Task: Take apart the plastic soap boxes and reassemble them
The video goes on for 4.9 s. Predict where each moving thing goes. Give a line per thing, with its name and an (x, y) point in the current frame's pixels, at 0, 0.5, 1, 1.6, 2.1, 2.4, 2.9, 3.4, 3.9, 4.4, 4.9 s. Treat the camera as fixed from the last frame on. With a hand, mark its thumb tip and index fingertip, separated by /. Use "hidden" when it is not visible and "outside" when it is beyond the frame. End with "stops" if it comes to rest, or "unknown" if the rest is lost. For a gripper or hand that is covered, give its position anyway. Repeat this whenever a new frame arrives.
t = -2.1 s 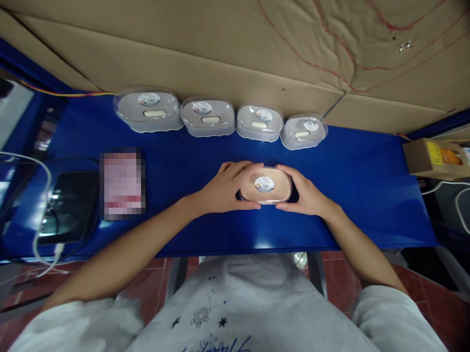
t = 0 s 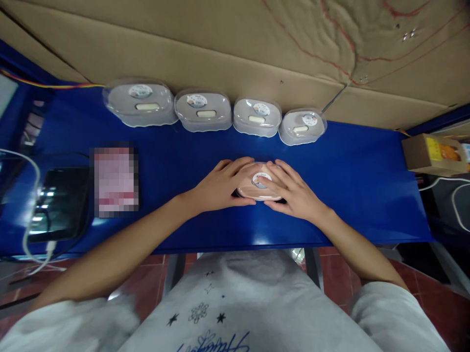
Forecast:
peach soap box with clear lid: (260, 182) (285, 173) (339, 152) (351, 135) stops
clear soap box lid: (140, 98) (140, 98) (140, 98) (140, 98) (131, 96) (143, 97) (151, 117) (209, 162) (250, 190) (264, 193) (265, 190)
grey slotted soap tray: (142, 108) (142, 108) (142, 108) (142, 108) (133, 105) (145, 105) (154, 122) (210, 167) (250, 194) (262, 197) (263, 194)
left hand: (254, 204)/(262, 167) (252, 198)/(261, 167) (233, 162)/(232, 132) (216, 141)/(207, 113) (182, 111)/(162, 87) (182, 111)/(164, 90) (162, 130)/(146, 103) (199, 180)/(212, 150) (244, 218)/(257, 173) (254, 219)/(270, 167) (253, 218)/(262, 160)

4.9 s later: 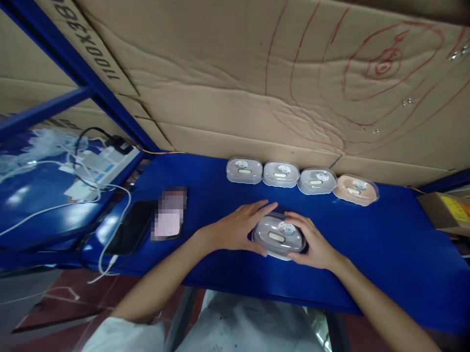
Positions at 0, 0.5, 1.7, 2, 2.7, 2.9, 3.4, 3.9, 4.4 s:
clear soap box lid: (279, 232) (280, 226) (281, 206) (285, 197) stops
grey slotted soap tray: (278, 238) (275, 239) (280, 251) (277, 239) (277, 238) (277, 237) (297, 225) (280, 226) (277, 227)
cream soap box base: hidden hidden (279, 248) (277, 235) (278, 235) (279, 234) (266, 255) (272, 277) (275, 268)
left hand: (268, 259)/(277, 207) (192, 219)/(185, 197) (265, 271)/(283, 236) (266, 261)/(279, 223) (264, 257)/(278, 221) (265, 260)/(278, 218) (248, 270)/(275, 222) (251, 303)/(275, 258) (293, 302)/(308, 257)
right hand: (286, 254)/(284, 222) (286, 248)/(286, 218) (293, 223)/(291, 203) (284, 262)/(279, 224) (281, 258)/(277, 231) (282, 256)/(277, 231) (303, 238)/(298, 215) (284, 245)/(281, 223) (288, 233)/(284, 209)

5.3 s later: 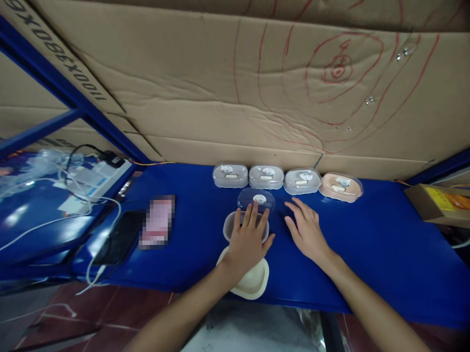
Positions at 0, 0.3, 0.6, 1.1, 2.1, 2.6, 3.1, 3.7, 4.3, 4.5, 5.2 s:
clear soap box lid: (256, 199) (218, 195) (204, 194) (202, 191) (208, 172) stops
grey slotted soap tray: (245, 227) (208, 223) (196, 222) (194, 221) (197, 192) stops
cream soap box base: (245, 274) (212, 266) (200, 263) (199, 261) (192, 222) stops
clear soap box lid: (231, 173) (231, 173) (231, 173) (227, 168) (259, 231) (266, 224) (271, 219) (241, 179) (240, 175) stops
grey slotted soap tray: (231, 178) (231, 178) (231, 178) (226, 173) (259, 235) (266, 229) (261, 234) (258, 265) (247, 248) (250, 246) (262, 211)
cream soap box base: hidden hidden hidden hidden hidden hidden (263, 235) (262, 264) (255, 246) (255, 245) (252, 252)
left hand: (272, 232)/(268, 209) (235, 221)/(232, 202) (222, 217)/(218, 200) (219, 215)/(216, 198) (261, 189)/(256, 170) (280, 194)/(278, 176) (262, 251)/(258, 202) (249, 294)/(250, 250) (251, 267)/(241, 231) (254, 263)/(243, 228) (235, 264)/(247, 249)
right hand: (287, 218)/(285, 204) (279, 221)/(276, 207) (248, 206)/(244, 193) (228, 181)/(229, 157) (265, 253)/(262, 227) (270, 246)/(269, 221) (277, 236)/(274, 212) (241, 193)/(243, 177) (250, 276)/(240, 235) (248, 270)/(242, 236) (261, 224)/(259, 205)

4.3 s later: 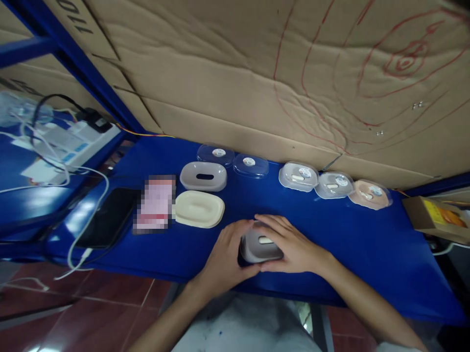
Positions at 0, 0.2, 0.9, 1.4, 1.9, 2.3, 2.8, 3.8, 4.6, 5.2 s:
grey slotted soap tray: (261, 244) (264, 242) (277, 207) (244, 187) (249, 184) stops
cream soap box base: (264, 241) (263, 239) (259, 246) (255, 237) (248, 219) (241, 216) stops
clear soap box lid: (298, 174) (298, 174) (298, 174) (298, 174) (297, 180) (295, 193) (293, 200) (290, 176) (288, 171) (288, 171)
grey slotted soap tray: (297, 179) (297, 179) (297, 179) (297, 179) (295, 184) (293, 197) (288, 207) (286, 228) (281, 221) (300, 203)
cream soap box base: hidden hidden hidden hidden hidden hidden hidden (287, 229) (283, 222) (278, 220)
left hand: (259, 262)/(254, 225) (263, 258)/(255, 222) (243, 257)/(257, 244) (250, 258)/(265, 252) (250, 242)/(267, 233) (271, 231)/(279, 210) (277, 221)/(268, 181) (290, 257)/(283, 206) (283, 236)/(273, 199) (280, 227)/(270, 189)
right hand: (262, 272)/(252, 229) (258, 265)/(254, 230) (271, 219)/(271, 199) (239, 204)/(238, 179) (290, 195)/(297, 173) (289, 206)/(295, 184) (293, 217)/(296, 190) (287, 189)/(287, 173) (284, 251)/(279, 207) (315, 208)/(291, 201)

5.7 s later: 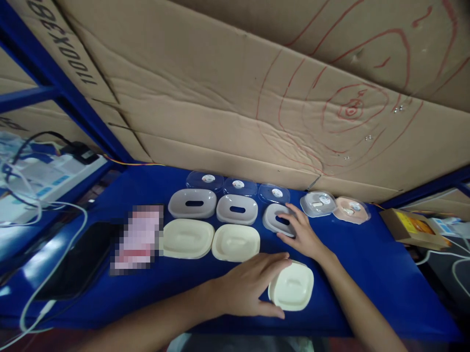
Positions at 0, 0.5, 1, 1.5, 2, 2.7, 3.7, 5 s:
cream soap box base: (292, 286) (289, 270) (286, 259) (286, 254) (289, 251) (300, 245) stops
clear soap box lid: (319, 202) (319, 202) (319, 202) (319, 202) (319, 202) (318, 203) (318, 211) (309, 208)
grey slotted soap tray: (318, 206) (318, 206) (318, 206) (318, 206) (318, 206) (317, 207) (314, 214) (277, 246)
left hand: (285, 323)/(293, 262) (276, 289)/(281, 255) (273, 274)/(273, 252) (273, 270)/(270, 253) (271, 264)/(276, 251) (266, 249)/(266, 226) (250, 223)/(246, 204) (277, 268)/(265, 226)
right hand: (279, 234)/(278, 217) (281, 230)/(282, 212) (287, 220)/(286, 205) (285, 218)/(287, 204) (286, 218)/(286, 201) (311, 216)/(317, 199) (312, 221)/(320, 203) (307, 219)/(310, 201)

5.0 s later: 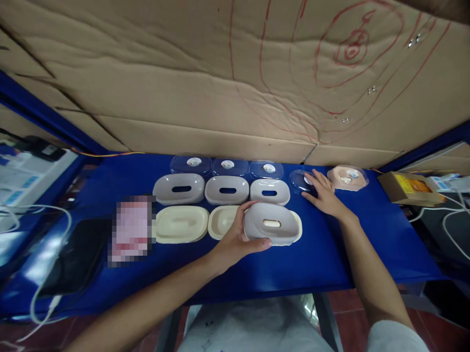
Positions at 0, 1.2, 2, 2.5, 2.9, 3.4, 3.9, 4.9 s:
clear soap box lid: (305, 181) (300, 172) stops
grey slotted soap tray: (270, 223) (269, 216) (300, 198) (315, 189) (311, 198) (307, 195) stops
cream soap box base: (272, 224) (270, 216) (278, 228) (273, 237) (272, 238) (281, 238) (301, 237) (321, 226)
left hand: (271, 244)/(258, 204) (265, 229)/(257, 200) (265, 227)/(259, 211) (267, 228)/(261, 217) (266, 228)/(261, 217) (268, 230)/(261, 216) (278, 254)/(272, 228) (273, 264)/(275, 264)
right hand: (303, 192)/(305, 174) (279, 236)/(272, 199) unknown

